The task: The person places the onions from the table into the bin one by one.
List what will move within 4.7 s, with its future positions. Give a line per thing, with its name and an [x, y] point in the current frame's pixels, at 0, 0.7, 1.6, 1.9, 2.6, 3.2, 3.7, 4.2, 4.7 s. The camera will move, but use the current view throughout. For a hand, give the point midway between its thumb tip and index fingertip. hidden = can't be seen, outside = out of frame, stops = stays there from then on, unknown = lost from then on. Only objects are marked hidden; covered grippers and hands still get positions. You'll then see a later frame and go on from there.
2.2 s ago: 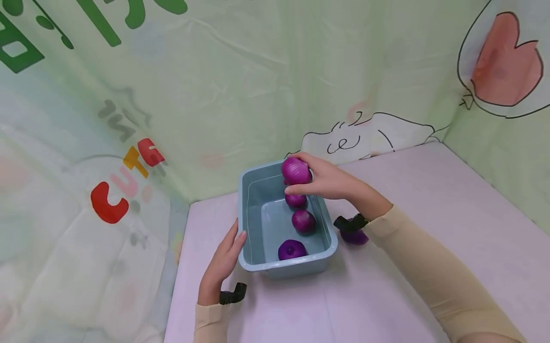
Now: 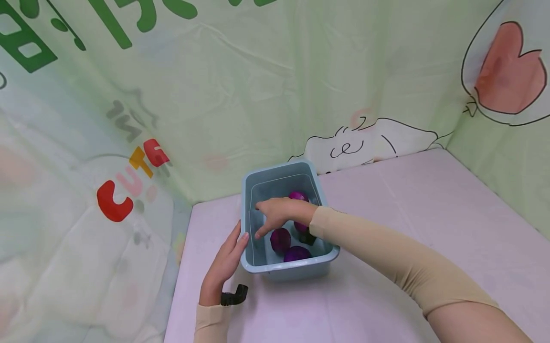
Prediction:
dark purple onion: [358, 236] [358, 236] [358, 236] [358, 236] [358, 236] [355, 237] [351, 237] [350, 234] [358, 213]
right hand: [268, 222] [266, 218] [311, 170] [344, 163] [371, 197] [360, 224] [358, 235] [357, 234] [365, 212]

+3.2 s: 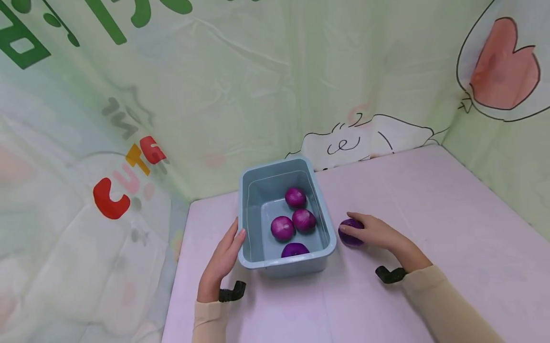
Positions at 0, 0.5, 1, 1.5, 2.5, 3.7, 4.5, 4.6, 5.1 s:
dark purple onion: [352, 232] [347, 233] [346, 230] [354, 209] [316, 147] [257, 186] [255, 213] stops
right hand: [356, 220] [355, 231] [354, 230] [362, 208] [322, 148] [266, 189] [267, 213] stops

